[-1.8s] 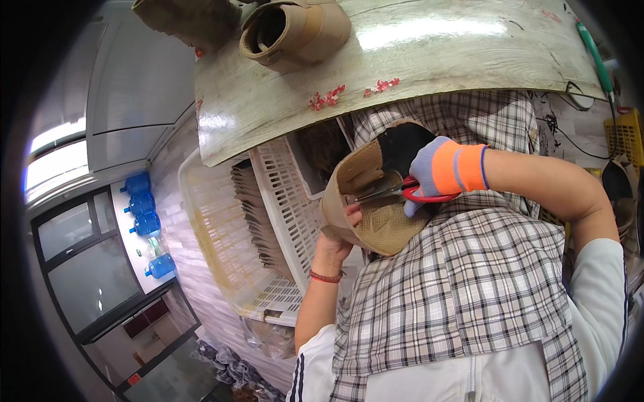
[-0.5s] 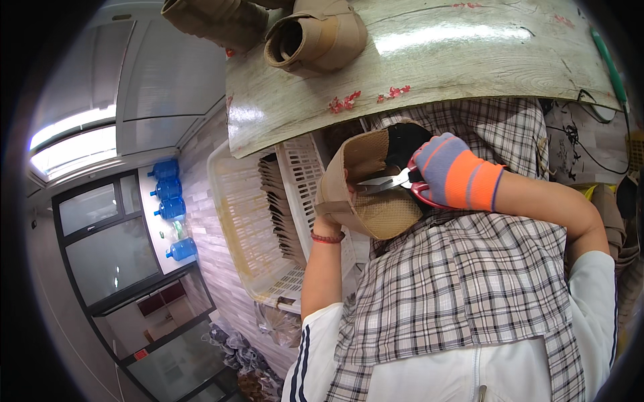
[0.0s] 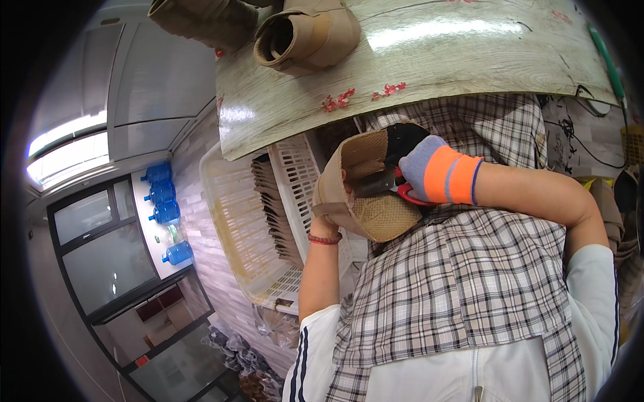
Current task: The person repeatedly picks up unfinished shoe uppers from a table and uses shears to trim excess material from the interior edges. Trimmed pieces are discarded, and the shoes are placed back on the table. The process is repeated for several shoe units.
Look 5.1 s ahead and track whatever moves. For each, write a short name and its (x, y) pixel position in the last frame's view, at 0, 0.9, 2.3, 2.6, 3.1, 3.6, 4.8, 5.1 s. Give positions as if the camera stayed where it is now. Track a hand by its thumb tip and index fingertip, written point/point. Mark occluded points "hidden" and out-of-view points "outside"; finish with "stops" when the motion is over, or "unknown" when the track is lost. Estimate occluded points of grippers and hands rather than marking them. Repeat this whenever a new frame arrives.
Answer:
red-handled shears: (392, 183) (459, 154) (540, 132) (456, 146) (431, 149) (413, 146) (434, 169) (431, 188)
tan shoe upper: (368, 183) (297, 12) (300, 52) stops
tan shoe upper: hidden outside (281, 35) (391, 177) (395, 171) (392, 171) (389, 184) (388, 193)
left hand: (327, 172)/(337, 162) (275, 12)/(298, 4) (182, 114)/(202, 84) (328, 190)/(346, 176) (353, 177)/(361, 164) (352, 169)/(360, 154) (355, 195)/(359, 185) (372, 220)/(367, 202)
right hand: (410, 195)/(415, 173) (470, 167)/(472, 153) (521, 129)/(532, 107) (472, 153)/(471, 134) (446, 150)/(443, 135) (431, 148)/(424, 130) (450, 172)/(447, 157) (444, 190)/(442, 177)

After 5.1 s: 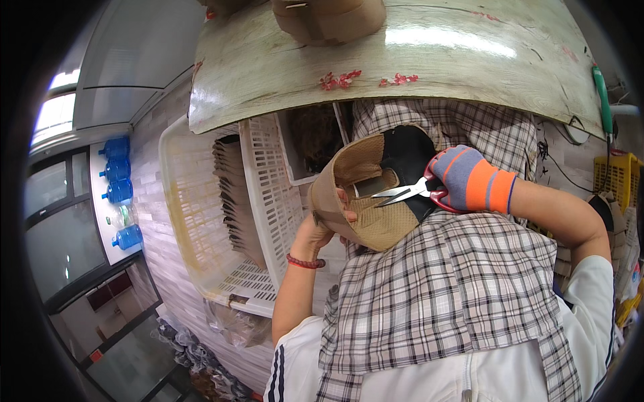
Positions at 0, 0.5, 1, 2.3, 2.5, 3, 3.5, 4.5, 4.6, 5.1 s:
red-handled shears: (421, 187) (425, 184) (398, 189) (404, 187) (397, 182) (394, 178) (392, 181) (411, 175) (400, 172) (390, 168)
left hand: (352, 214)/(345, 195) (354, 214)/(345, 204) (350, 213)/(349, 199) (350, 213)/(350, 200) (351, 213)/(352, 199) (346, 211)/(354, 200) (349, 209)/(354, 199) (323, 177)/(329, 167) (317, 170)/(320, 161) (327, 161)/(334, 153)
right hand: (435, 191)/(433, 177) (437, 189)/(436, 173) (421, 192)/(416, 177) (418, 214)/(431, 178) (418, 187)/(414, 167) (412, 181)/(414, 165) (413, 178)/(411, 164) (417, 190)/(439, 187) (411, 181)/(436, 193) (385, 183)/(426, 185)

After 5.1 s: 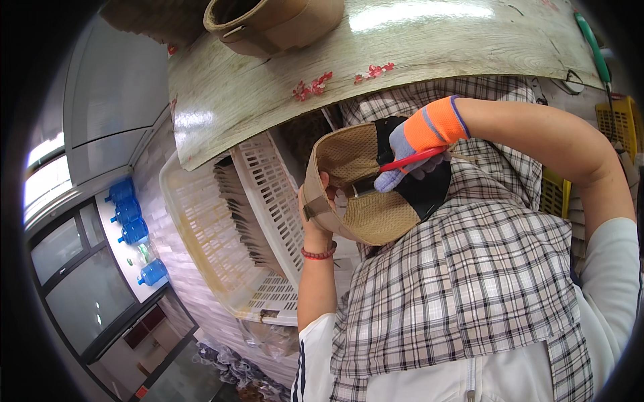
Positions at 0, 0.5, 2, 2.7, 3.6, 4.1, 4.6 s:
red-handled shears: (384, 169) (403, 178) (425, 131) (432, 140) (410, 169) (466, 123) (464, 140)
tan shoe upper: (372, 181) (368, 178) (377, 161) (379, 169) (380, 174) (172, 178) outside
left hand: (321, 173)/(326, 161) (319, 180)/(320, 166) (351, 163)/(341, 148) (339, 166)/(340, 150) (342, 180)/(340, 160) (154, 252)/(139, 231) outside
right hand: (382, 186)/(426, 177) (405, 199)/(439, 186) (444, 132)/(439, 118) (437, 167)/(451, 142) (419, 187)/(442, 164) (469, 140)/(469, 139) (460, 158)/(462, 143)

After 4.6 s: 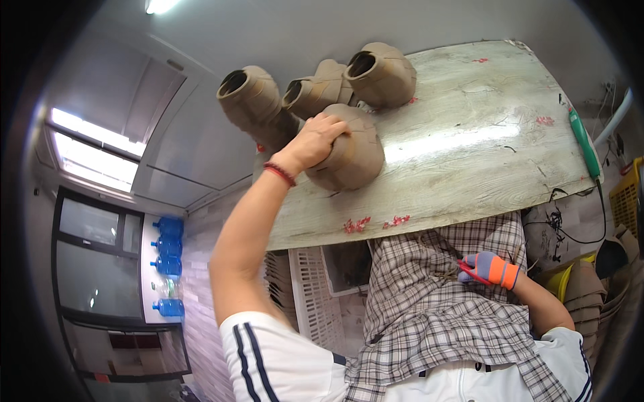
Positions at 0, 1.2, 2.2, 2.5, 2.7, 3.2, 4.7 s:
red-handled shears: (464, 267) (458, 255) (417, 265) (411, 263) (411, 263) (445, 266) (445, 268)
tan shoe upper: (345, 147) (336, 180) stops
tan shoe upper: (381, 75) (396, 287) stops
left hand: (330, 140)/(345, 135) (342, 299)/(355, 290) (359, 285)/(368, 275) stops
right hand: (457, 282)/(464, 270) (470, 261)/(465, 246) (431, 264)/(427, 250) (428, 260)/(424, 249) (425, 262)/(422, 250) (454, 269)/(453, 256) (455, 271)/(453, 260)

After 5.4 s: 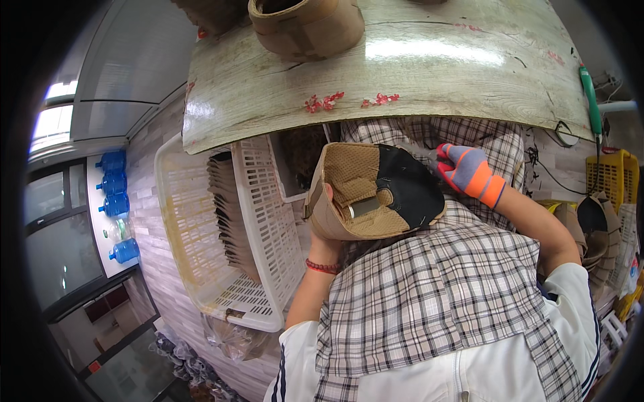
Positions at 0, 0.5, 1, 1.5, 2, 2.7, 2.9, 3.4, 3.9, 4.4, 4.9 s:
red-handled shears: (439, 161) (425, 172) (432, 160) (418, 199) (423, 188) (389, 199) (380, 200) (393, 197) (385, 203) (431, 196) (494, 181)
tan shoe upper: (374, 191) (374, 191) (373, 196) (363, 196) (365, 198) (361, 200) (359, 201) (361, 201) (361, 203) (345, 212) (394, 170)
left hand: (325, 182)/(335, 166) (324, 182)/(332, 165) (324, 189)/(332, 171) (339, 221)/(333, 205) (341, 224)/(330, 219) (339, 227)/(340, 214) (339, 229)/(334, 215) (342, 227)/(341, 213) (340, 227)/(338, 214) (307, 228)/(305, 213) (400, 195)/(400, 186)
right hand: (436, 171)/(439, 159) (438, 175)/(438, 165) (441, 170)/(443, 157) (432, 206)/(431, 190) (435, 197)/(435, 181) (412, 201)/(404, 187) (401, 198)/(396, 185) (407, 228)/(416, 185) (399, 227)/(413, 195) (440, 226)/(451, 193) (490, 196)/(504, 187)

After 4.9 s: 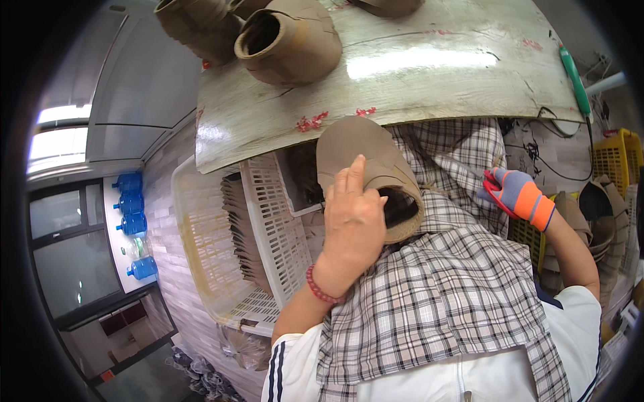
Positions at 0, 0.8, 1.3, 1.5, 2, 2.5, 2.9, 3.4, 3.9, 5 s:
red-handled shears: (483, 181) (462, 203) (469, 193) (466, 187) (458, 185) (476, 178) (473, 158) (431, 180) (407, 206) (381, 205)
tan shoe upper: (370, 176) (383, 180) (387, 180) (388, 179) (385, 178) (384, 179) (332, 189) (321, 204) (357, 211) (360, 217)
left hand: (378, 198)/(377, 189) (379, 177)/(381, 171) (389, 176)/(389, 170) (389, 177)/(388, 171) (390, 178)/(389, 172) (380, 181)/(382, 173) (285, 182)/(280, 158) (292, 218)/(297, 196) (315, 212)/(316, 200) (335, 238)/(335, 225)
right hand: (479, 196)/(494, 185) (466, 221)/(482, 208) (471, 215)/(493, 197) (471, 208)/(491, 186) (472, 194)/(479, 176) (489, 198)/(497, 170) (466, 193)/(469, 177) (435, 220)/(437, 196) (425, 220)/(426, 215) (398, 208)/(401, 190)

